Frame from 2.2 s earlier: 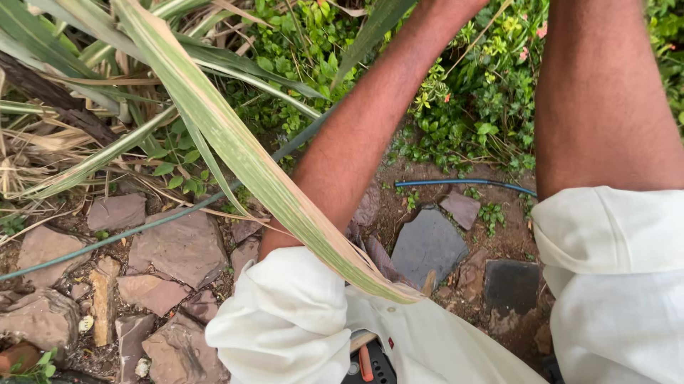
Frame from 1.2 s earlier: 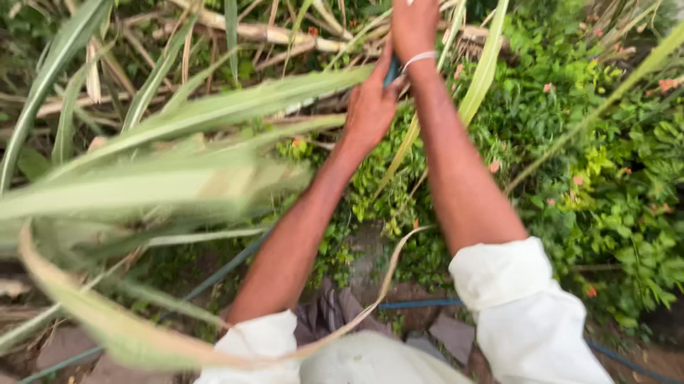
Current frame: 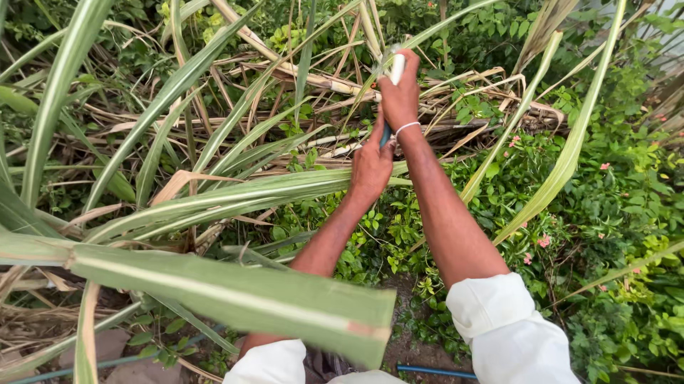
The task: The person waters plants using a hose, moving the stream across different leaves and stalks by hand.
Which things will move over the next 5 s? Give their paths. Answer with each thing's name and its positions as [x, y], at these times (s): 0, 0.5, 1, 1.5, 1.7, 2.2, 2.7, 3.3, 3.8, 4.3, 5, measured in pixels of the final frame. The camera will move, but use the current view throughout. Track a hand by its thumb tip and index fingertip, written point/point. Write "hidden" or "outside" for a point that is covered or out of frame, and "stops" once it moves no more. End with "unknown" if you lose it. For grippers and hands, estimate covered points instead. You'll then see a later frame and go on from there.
teal garden hose with white nozzle: [385, 135] [423, 157] [431, 157] [428, 157] [425, 154] [411, 149] [402, 145] [379, 150] [378, 160] [368, 165] [359, 165]
left hand: [394, 146]/[379, 107] [430, 162]/[423, 127] [439, 166]/[432, 129] [437, 166]/[430, 130] [434, 162]/[426, 127] [420, 159]/[410, 122] [411, 155]/[398, 118] [387, 155]/[374, 123] [387, 166]/[371, 136] [377, 169]/[359, 138] [368, 169]/[348, 140]
right hand: [386, 79]/[402, 53] [438, 103]/[458, 82] [448, 106]/[470, 85] [446, 105]/[466, 86] [442, 101]/[461, 80] [425, 96]/[445, 72] [412, 92]/[429, 67] [385, 93]/[398, 66] [381, 106]/[395, 79] [367, 111]/[377, 86] [354, 111]/[364, 84]

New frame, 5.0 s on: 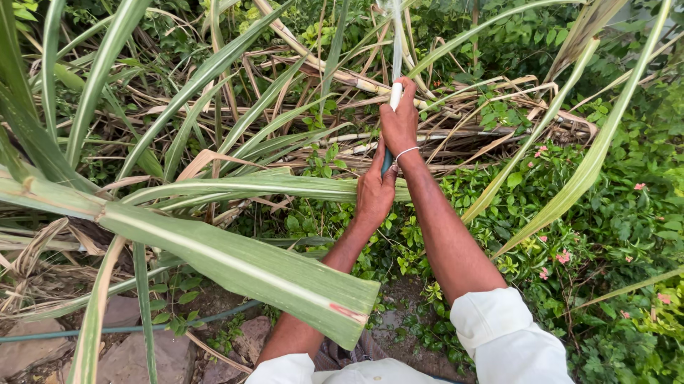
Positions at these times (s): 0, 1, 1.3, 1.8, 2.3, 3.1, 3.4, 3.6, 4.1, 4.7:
teal garden hose with white nozzle: [387, 161] [380, 166] [381, 166] [403, 169] [414, 173] [436, 183] [443, 181] [460, 159] [483, 150] [476, 150]
left hand: [396, 165]/[379, 134] [389, 169]/[370, 139] [391, 170]/[373, 139] [410, 178]/[397, 142] [421, 181]/[411, 144] [441, 192]/[437, 154] [448, 190]/[444, 151] [466, 167]/[464, 123] [487, 161]/[489, 115] [481, 162]/[480, 117]
right hand: [387, 106]/[400, 79] [377, 110]/[387, 83] [380, 112]/[392, 84] [408, 116]/[424, 91] [422, 118]/[442, 95] [451, 130]/[472, 109] [460, 127]/[482, 105] [484, 102]/[510, 78] [511, 93]/[539, 71] [498, 95]/[525, 70]

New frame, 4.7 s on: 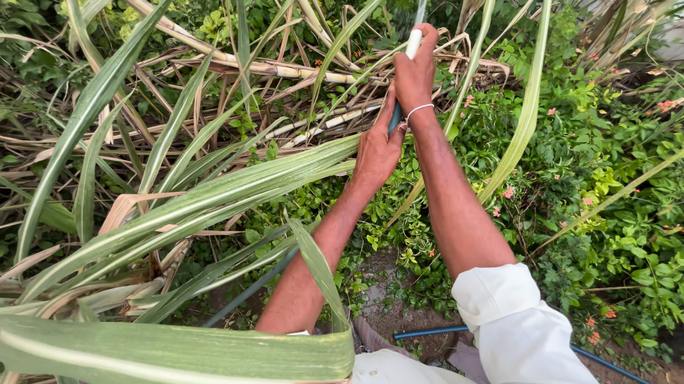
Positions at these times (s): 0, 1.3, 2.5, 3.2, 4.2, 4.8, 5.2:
teal garden hose with white nozzle: [395, 117] [353, 122] [355, 138] [392, 149] [366, 143] [346, 142] [368, 147]
left hand: [403, 128]/[389, 84] [364, 132]/[344, 90] [365, 147]/[346, 111] [400, 159]/[389, 120] [376, 151]/[357, 113] [355, 151]/[334, 113] [377, 156]/[360, 117]
right hand: [402, 57]/[420, 26] [354, 59]/[367, 27] [352, 79]/[364, 50] [399, 94]/[418, 69] [364, 82]/[377, 55] [339, 81]/[351, 51] [366, 88]/[383, 59]

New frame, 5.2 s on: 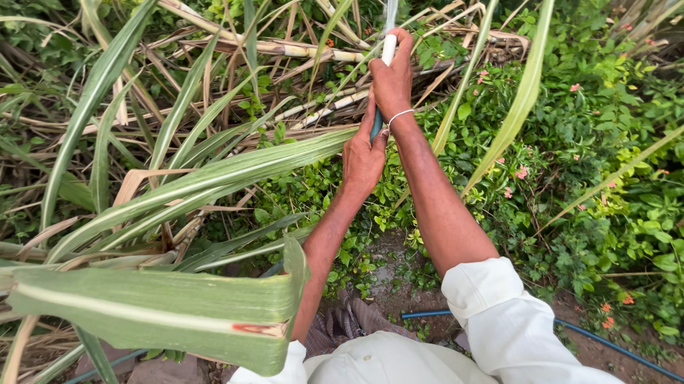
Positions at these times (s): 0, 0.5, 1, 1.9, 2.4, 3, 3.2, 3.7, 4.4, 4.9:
teal garden hose with white nozzle: [376, 125] [379, 125] [346, 124] [303, 119] [322, 117] [377, 121] [383, 123] [383, 125] [388, 128] [387, 130]
left hand: [385, 134]/[368, 93] [387, 136]/[372, 96] [357, 131]/[333, 92] [316, 125]/[279, 92] [333, 123]/[299, 89] [387, 131]/[365, 91] [394, 132]/[375, 93] [393, 134]/[376, 95] [396, 139]/[380, 99] [397, 141]/[381, 102]
right hand: [375, 63]/[393, 31] [380, 64]/[399, 33] [335, 59]/[349, 25] [278, 60]/[282, 23] [298, 59]/[304, 22] [370, 61]/[384, 28] [378, 64]/[393, 32] [381, 66]/[395, 37] [386, 71]/[404, 44] [388, 73]/[405, 46]

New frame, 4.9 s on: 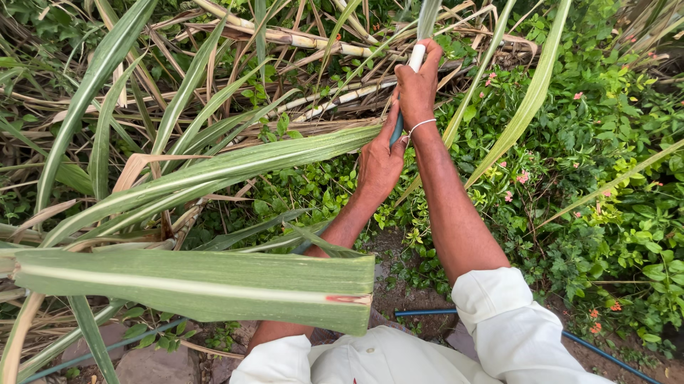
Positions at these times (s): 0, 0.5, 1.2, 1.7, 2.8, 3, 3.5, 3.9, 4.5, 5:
teal garden hose with white nozzle: [397, 128] [395, 132] [407, 140] [407, 141] [383, 138] [384, 139] [401, 156] [408, 166] [387, 154] [372, 154]
left hand: [406, 140]/[393, 99] [404, 141]/[392, 103] [414, 151]/[406, 113] [415, 153]/[406, 115] [392, 148]/[375, 109] [393, 149]/[377, 111] [407, 168]/[397, 131] [414, 177]/[409, 141] [395, 163]/[384, 123] [382, 162]/[366, 126]
right hand: [401, 70]/[421, 44] [400, 73]/[420, 47] [417, 83]/[438, 62] [417, 85]/[439, 63] [379, 81]/[395, 55] [382, 83]/[398, 56] [406, 101]/[426, 80] [421, 113]/[444, 94] [391, 95]/[409, 72] [370, 94]/[387, 69]

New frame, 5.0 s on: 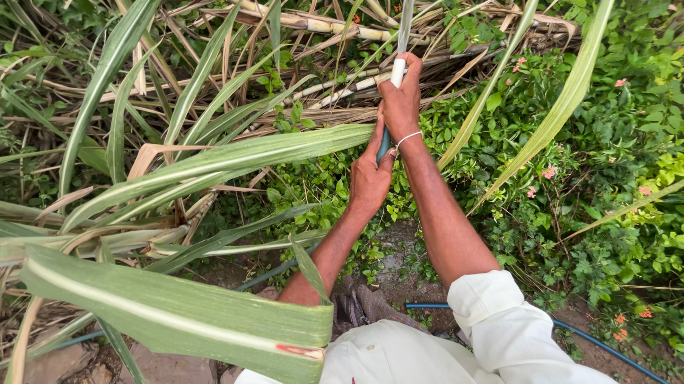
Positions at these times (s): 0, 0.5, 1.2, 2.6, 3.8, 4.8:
teal garden hose with white nozzle: [384, 145] [363, 149] [340, 150] [333, 153] [303, 153] [307, 156]
left hand: [393, 153]/[378, 117] [373, 154]/[354, 119] [350, 154]/[329, 121] [344, 158]/[322, 125] [314, 153]/[287, 125] [319, 155]/[288, 129]
right hand: [383, 83]/[400, 56] [356, 86]/[370, 57] [325, 88]/[337, 57] [320, 93]/[331, 64] [280, 93]/[284, 62] [278, 100]/[278, 69]

